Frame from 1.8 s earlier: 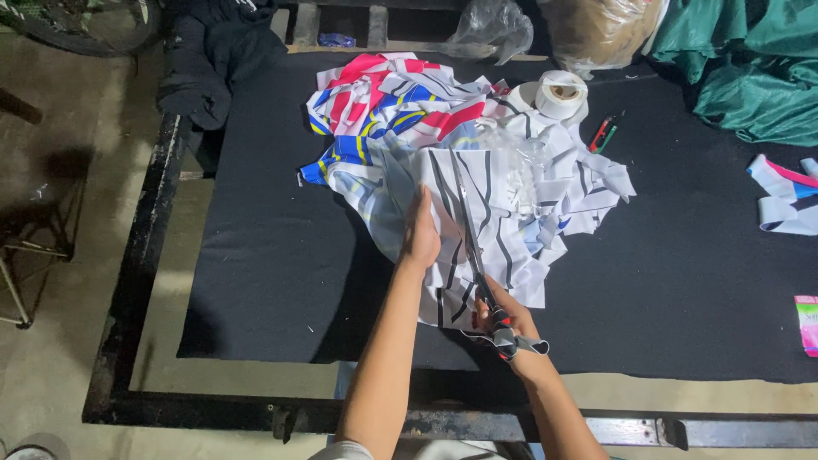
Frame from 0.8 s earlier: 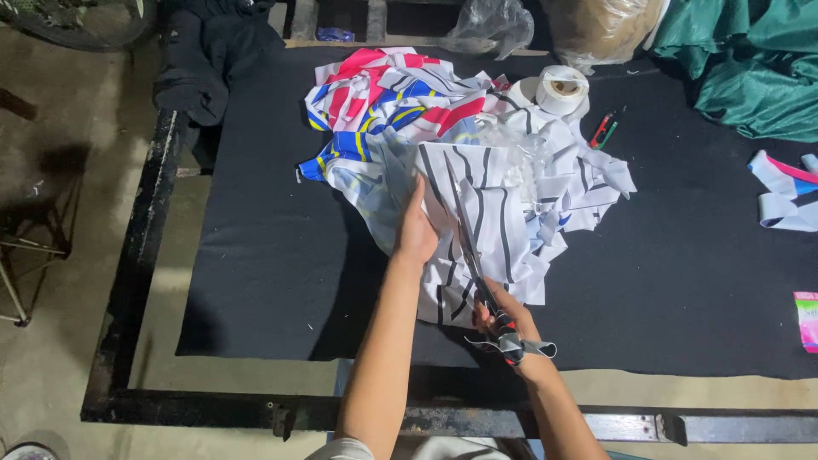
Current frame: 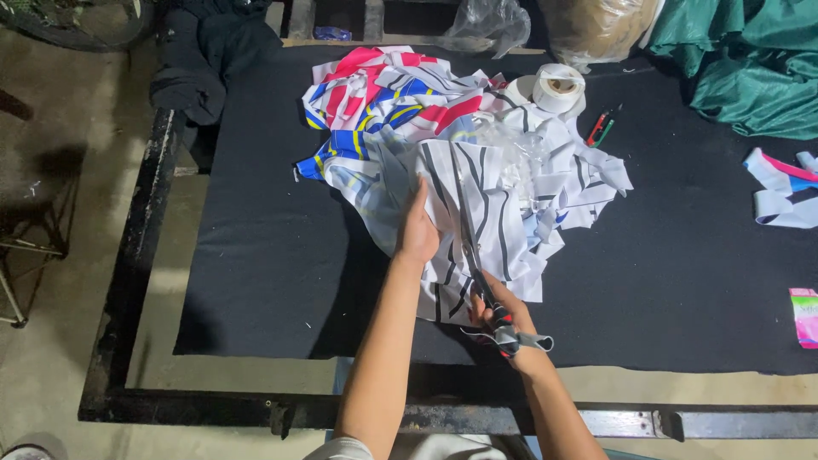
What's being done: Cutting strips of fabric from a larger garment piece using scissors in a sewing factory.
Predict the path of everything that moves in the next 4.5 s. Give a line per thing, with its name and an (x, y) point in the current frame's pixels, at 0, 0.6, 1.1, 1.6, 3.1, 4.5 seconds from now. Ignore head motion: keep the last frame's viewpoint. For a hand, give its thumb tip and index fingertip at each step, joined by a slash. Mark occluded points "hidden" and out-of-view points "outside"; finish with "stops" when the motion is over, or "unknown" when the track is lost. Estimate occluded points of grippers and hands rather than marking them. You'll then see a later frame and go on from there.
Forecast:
large tailor's scissors: (476, 266) (475, 263) (472, 263) (472, 265) (470, 276) (548, 193)
long white fabric with black stripes: (476, 221) (476, 221) (473, 221) (472, 220) (470, 223) (469, 248)
left hand: (426, 169)/(427, 166) (429, 160)/(425, 160) (426, 165)/(418, 162) (425, 170)/(419, 169) (420, 172)/(415, 175) (445, 188)/(430, 185)
right hand: (481, 308)/(468, 268) (485, 303)/(464, 299) (472, 304)/(468, 264) (484, 306)/(472, 269) (468, 313)/(461, 285) (558, 235)/(566, 209)

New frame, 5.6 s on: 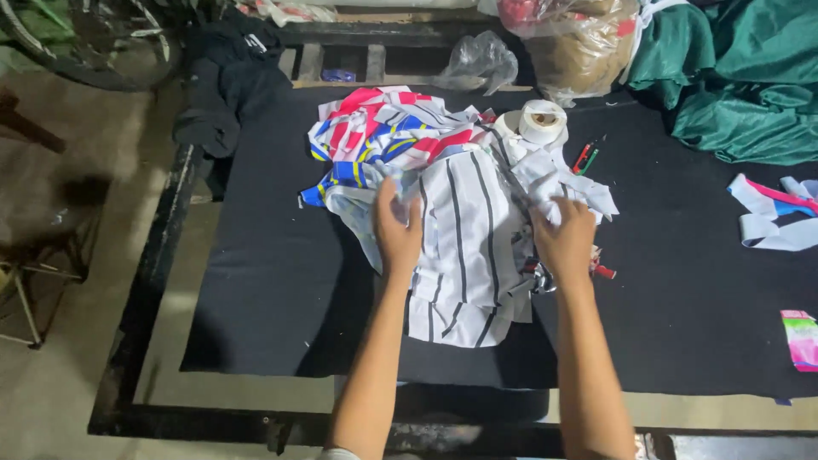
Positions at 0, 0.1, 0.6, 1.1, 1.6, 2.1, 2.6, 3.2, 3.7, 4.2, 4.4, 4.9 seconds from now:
large tailor's scissors: (537, 215) (537, 215) (535, 219) (534, 226) (536, 242) (512, 269) (493, 282) (460, 275) (443, 258) (441, 255) stops
left hand: (418, 199)/(388, 179) (414, 204)/(385, 189) (411, 192)/(408, 186) (417, 188)/(407, 189) (416, 193)/(394, 178) (410, 191)/(392, 171) (406, 188)/(387, 169) (393, 189)/(380, 175) stops
right hand: (534, 213)/(551, 199) (540, 242)/(559, 229) (539, 271)/(555, 238) (543, 282)/(557, 250) (536, 282)/(538, 262) (524, 300)/(522, 278) (516, 311)/(504, 294) (461, 304)/(455, 294) (443, 300)/(439, 274) (446, 294)/(442, 271) stops

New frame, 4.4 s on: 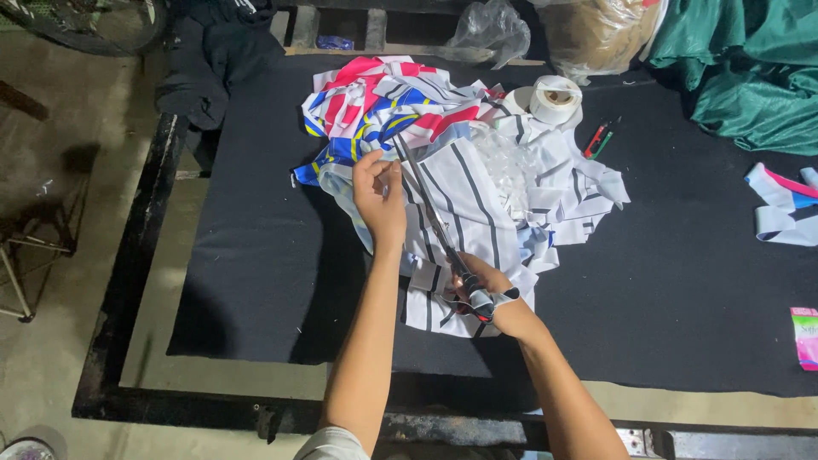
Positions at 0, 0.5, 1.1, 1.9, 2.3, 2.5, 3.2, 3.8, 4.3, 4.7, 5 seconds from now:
large tailor's scissors: (444, 245) (444, 243) (474, 249) (551, 208) (557, 208) stops
long white fabric with black stripes: (464, 230) (464, 231) (469, 250) stops
small white striped fabric offcut: hidden hidden (407, 216) (417, 220) (496, 254) (505, 250) (477, 232) (514, 239) (543, 238) (523, 255) (521, 241)
left hand: (395, 164)/(381, 153) (396, 164)/(378, 153) (396, 162)/(378, 151) (413, 170)/(404, 155) (510, 217)/(516, 197) (500, 210)/(505, 209) (490, 222)/(493, 219) (490, 236)/(496, 207) (501, 280)/(511, 260) (508, 259)/(506, 178) (500, 252)/(529, 220)
right hand: (445, 282)/(442, 256) (447, 279)/(444, 257) (473, 280)/(467, 252) (549, 256)/(577, 222) (496, 269)/(498, 263) (531, 240)/(530, 240) (468, 261)/(477, 238) (541, 255)/(538, 214) (577, 254)/(578, 199) (557, 267)/(531, 226) (571, 235)/(549, 236)

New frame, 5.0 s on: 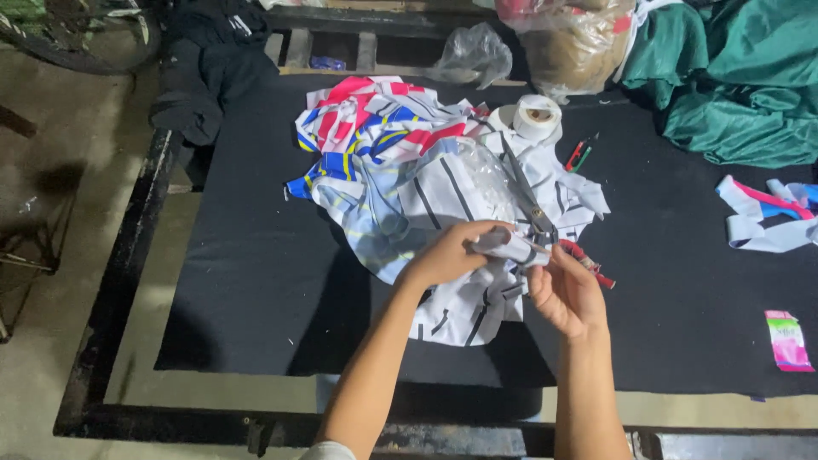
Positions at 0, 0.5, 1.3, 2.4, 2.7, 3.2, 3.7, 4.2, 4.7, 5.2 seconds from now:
long white fabric with black stripes: (454, 220) (454, 220) (454, 220) (454, 220) (454, 220) (454, 220) (466, 251) (479, 277) (488, 273) (482, 277)
small white striped fabric offcut: (509, 248) (507, 256) (472, 247) (458, 232) (391, 157) (374, 116) stops
left hand: (489, 260)/(515, 228) (454, 246)/(479, 223) (460, 216)/(467, 199) (434, 199)/(428, 176) (378, 116)/(367, 103) (385, 141)/(366, 135) (423, 194)/(418, 195) (474, 236)/(470, 238) (464, 220)/(441, 205) (472, 218)/(452, 210)
right hand: (555, 242)/(535, 243) (575, 266)/(538, 223) (486, 271)/(507, 223) (473, 261)/(475, 242) (476, 265)/(477, 241) (477, 264)/(478, 243) (485, 262)/(488, 242) (493, 288)/(490, 279) (498, 290)/(491, 277) (513, 277)/(494, 251)

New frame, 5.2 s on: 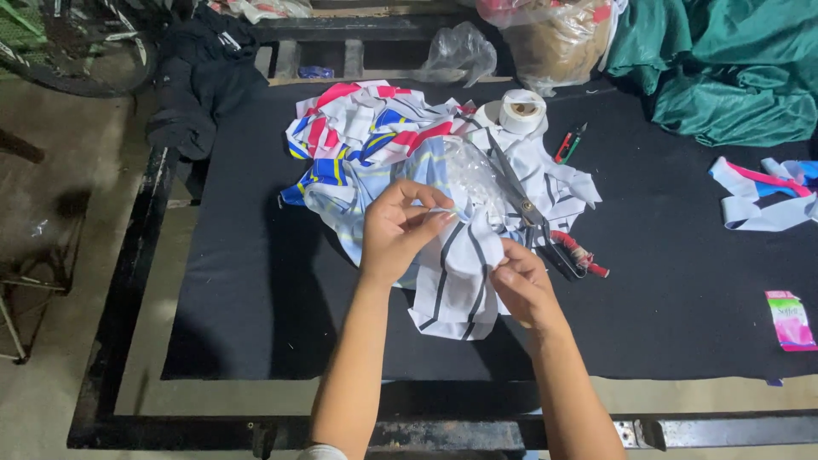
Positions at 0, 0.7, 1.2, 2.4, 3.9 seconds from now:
long white fabric with black stripes: (460, 271) (457, 271) (463, 272) (466, 278) (432, 218)
left hand: (451, 214)/(431, 207) (440, 204)/(431, 202) (454, 220)/(453, 204) (458, 247)/(462, 247) (431, 165)/(398, 108)
right hand: (499, 270)/(480, 246) (510, 252)/(507, 249) (514, 262)/(495, 268) (527, 247)/(500, 267) (517, 156)/(545, 113)

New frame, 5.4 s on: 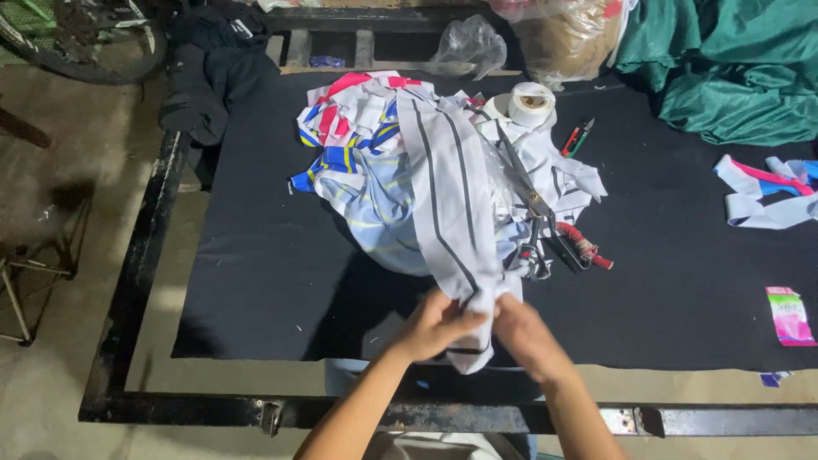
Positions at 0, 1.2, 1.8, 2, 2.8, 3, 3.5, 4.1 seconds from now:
long white fabric with black stripes: (456, 224) hidden (447, 272) (448, 269) (416, 73) (441, 42) (426, 160) (430, 164)

